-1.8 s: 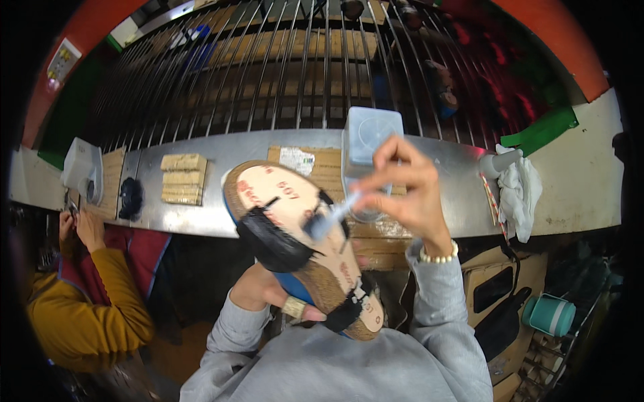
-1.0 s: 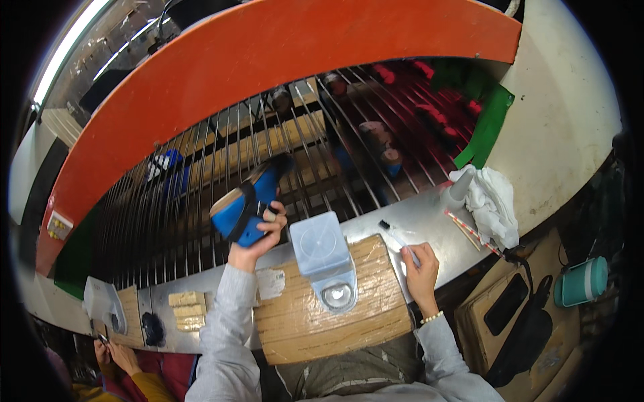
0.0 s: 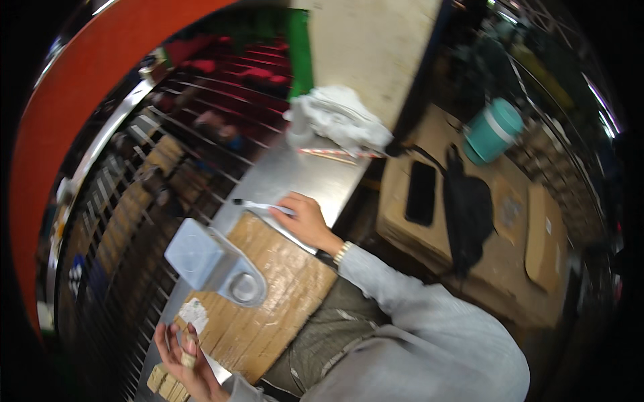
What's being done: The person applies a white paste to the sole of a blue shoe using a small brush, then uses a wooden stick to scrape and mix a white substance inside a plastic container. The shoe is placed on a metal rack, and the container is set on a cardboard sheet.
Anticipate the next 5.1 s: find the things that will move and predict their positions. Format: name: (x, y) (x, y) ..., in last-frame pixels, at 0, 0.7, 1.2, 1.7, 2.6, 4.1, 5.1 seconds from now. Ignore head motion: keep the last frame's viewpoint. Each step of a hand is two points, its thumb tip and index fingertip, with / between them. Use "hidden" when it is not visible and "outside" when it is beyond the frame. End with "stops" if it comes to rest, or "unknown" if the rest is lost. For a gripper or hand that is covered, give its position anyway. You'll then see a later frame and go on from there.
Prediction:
white toothbrush with black bristles: (264, 207) (551, 186) (520, 221) (566, 198) (273, 279) (205, 337) (210, 327)
small glue-stained cardboard piece: (508, 209) (508, 209) (504, 208) (532, 139) (231, 308) (202, 323) (204, 320)
left hand: (188, 342)/(158, 320) (248, 332)/(225, 307) (261, 303)/(240, 282) (252, 300)/(233, 283) (218, 355)/(200, 348) (233, 352)/(190, 353) (240, 355)/(211, 351)
right hand: (273, 211)/(277, 209) (542, 182)/(522, 184) (505, 228)/(520, 232) (551, 184)/(547, 179) (259, 306)/(256, 288) (237, 344)/(208, 337) (227, 332)/(212, 322)

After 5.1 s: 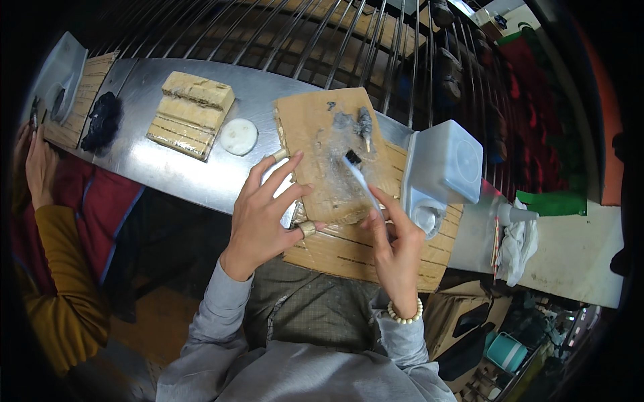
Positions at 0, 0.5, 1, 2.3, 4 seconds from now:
white toothbrush with black bristles: (364, 185) (340, 197) (370, 223) (386, 214) (387, 201)
small glue-stained cardboard piece: (334, 156) (337, 154) (349, 157) (346, 158) (321, 156)
left hand: (315, 227)/(307, 185) (324, 223)/(308, 159) (331, 228)/(315, 165) (328, 232)/(314, 165) (273, 181)/(282, 139)
right hand: (373, 215)/(374, 189) (351, 233)/(345, 211) (389, 252)/(381, 229) (418, 246)/(390, 209) (391, 235)/(392, 203)

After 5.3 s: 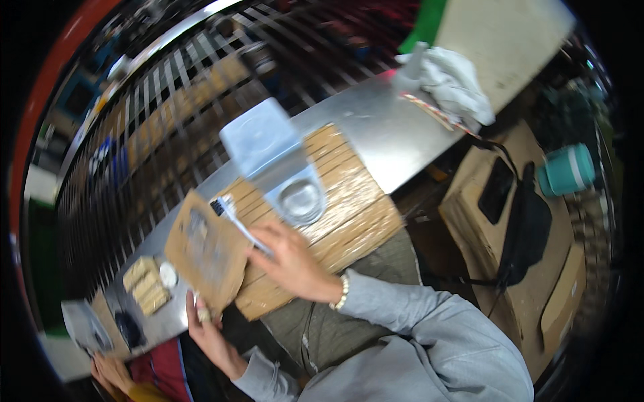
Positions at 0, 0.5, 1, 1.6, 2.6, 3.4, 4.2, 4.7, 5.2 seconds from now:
white toothbrush with black bristles: (241, 227) (358, 154) (456, 134) (346, 140) stops
small glue-stained cardboard piece: (208, 251) (265, 209) (378, 134) (387, 131) stops
translucent plastic glue container: (272, 159) (272, 159) (272, 159) (272, 159) (277, 162) (221, 171) (229, 191) (241, 189) (230, 218)
thin wooden stick: (433, 115) (433, 115) (433, 115) (433, 115) (445, 119) (359, 175) (330, 175) (369, 160) (312, 229)
left hand: (200, 302)/(191, 289) (209, 306)/(193, 283) (236, 290)/(222, 274) (265, 285)/(255, 275) (256, 193)/(282, 112) (202, 183)/(218, 199) (199, 221)/(165, 170) (282, 237)/(188, 188) (166, 270)/(129, 232)
right hand: (247, 251)/(242, 228) (336, 192)/(319, 171) (433, 136)/(437, 126) (356, 156)/(354, 144) (451, 129)/(452, 125) (351, 195)/(347, 191) (336, 190)/(318, 170) (380, 170)/(354, 149) (284, 233)/(260, 208)

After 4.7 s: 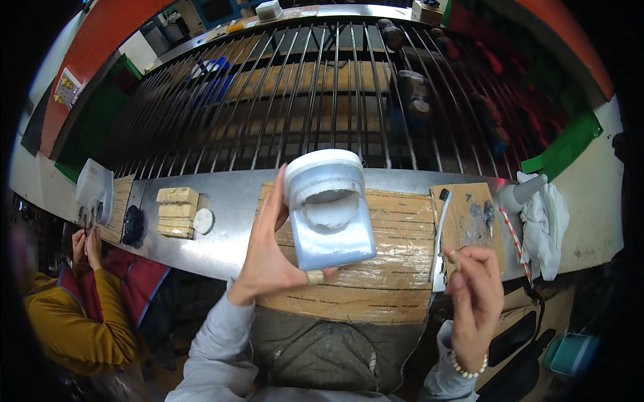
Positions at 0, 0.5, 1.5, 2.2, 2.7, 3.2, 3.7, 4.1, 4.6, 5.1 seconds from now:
translucent plastic glue container: (329, 209) (305, 230) (300, 235) (306, 235) (303, 237) (303, 239) (302, 236) stops
thin wooden stick: (450, 265) (366, 291) (352, 265) (367, 309) (328, 282) (330, 270) (376, 239) (406, 254) (362, 257) (338, 259)
left hand: (333, 272)/(281, 171) (225, 252)/(202, 176) (284, 157)/(321, 173) (295, 163)/(324, 171) (288, 163)/(324, 175) (288, 159)/(323, 171) (285, 163)/(322, 172) (285, 164)/(320, 173) (282, 163)/(318, 170) (277, 162)/(315, 169)
right hand: (450, 277)/(445, 248) (341, 274)/(339, 245) (324, 240)/(326, 237) (354, 253)/(358, 258) (316, 259)/(311, 242) (311, 239)/(311, 234) (346, 196)/(353, 193) (352, 203)/(360, 190) (326, 243)/(340, 208) (337, 215)/(348, 214)

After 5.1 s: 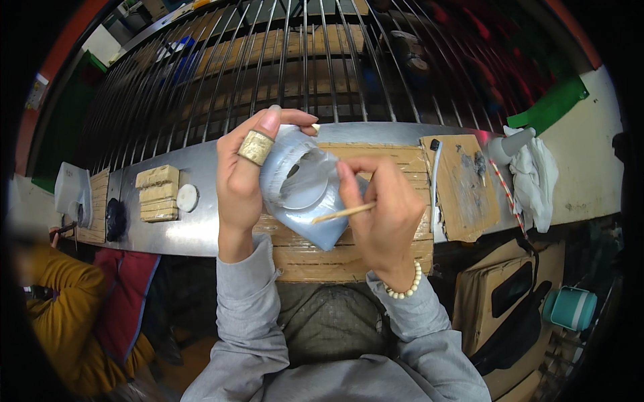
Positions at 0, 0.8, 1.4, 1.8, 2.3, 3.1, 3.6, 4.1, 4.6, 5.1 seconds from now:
thin wooden stick: (345, 212) (356, 297) (362, 176) (354, 183) (371, 271) (409, 233) (351, 199) (379, 291) (364, 294) (348, 297)
right hand: (336, 167)/(348, 165) (319, 246)/(324, 233) (331, 174)/(337, 151) (328, 171)/(334, 162) (326, 208)/(327, 196) (359, 185)/(380, 169) (306, 171)/(314, 156) (320, 233)/(325, 222) (351, 187)/(361, 167) (295, 225)/(302, 215)

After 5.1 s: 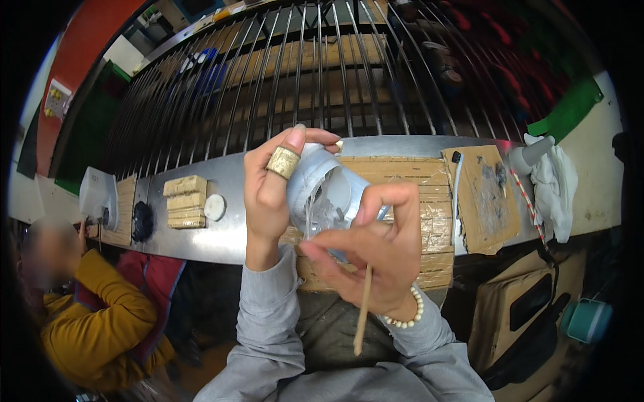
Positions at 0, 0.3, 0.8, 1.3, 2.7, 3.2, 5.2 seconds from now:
thin wooden stick: (363, 307) (395, 271) (338, 229) (341, 250) (359, 295) (396, 235) (367, 272)
left hand: (295, 131)/(332, 141) (296, 130)/(334, 138) (271, 126)/(331, 141) (256, 121)/(338, 140) (263, 118)/(342, 137) (231, 125)/(337, 137) (232, 125)/(333, 138)
right hand: (316, 237)/(323, 229) (362, 231)/(367, 215) (326, 190)/(331, 168) (339, 206)/(332, 204) (333, 246)/(335, 242) (350, 204)/(351, 184) (323, 221)/(323, 198)

